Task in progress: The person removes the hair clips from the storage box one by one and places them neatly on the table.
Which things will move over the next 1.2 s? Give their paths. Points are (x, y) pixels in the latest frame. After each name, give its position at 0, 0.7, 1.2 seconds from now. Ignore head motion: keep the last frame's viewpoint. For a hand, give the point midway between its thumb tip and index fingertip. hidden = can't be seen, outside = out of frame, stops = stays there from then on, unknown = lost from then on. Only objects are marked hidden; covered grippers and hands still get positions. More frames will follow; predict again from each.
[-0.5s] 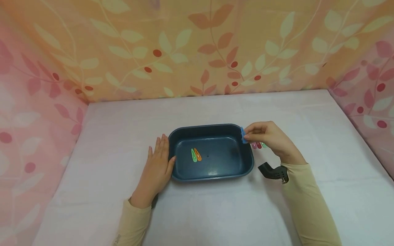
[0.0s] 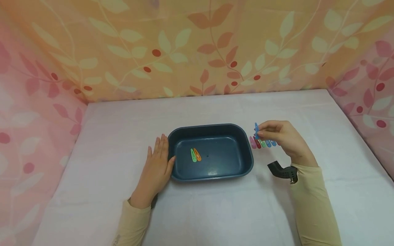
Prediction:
blue hair clip: (257, 131) (274, 131) (286, 133)
right hand: (257, 133) (275, 131) (286, 134)

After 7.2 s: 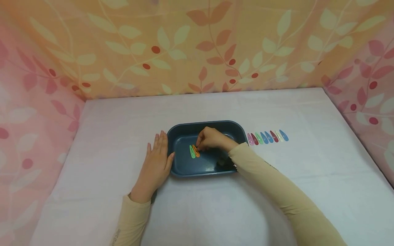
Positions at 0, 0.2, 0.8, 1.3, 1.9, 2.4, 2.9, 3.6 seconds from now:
orange hair clip: (196, 151) (196, 151) (197, 151) (198, 149) (197, 146) (204, 138) (214, 136) (230, 132)
right hand: (196, 149) (196, 150) (196, 151) (197, 150) (197, 146) (204, 138) (214, 137) (230, 132)

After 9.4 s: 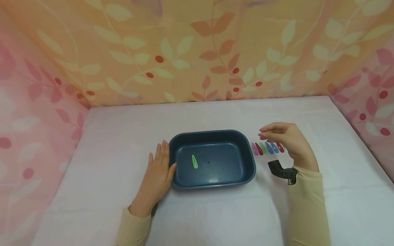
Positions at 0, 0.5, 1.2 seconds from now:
right hand: (261, 132) (239, 139) (211, 152)

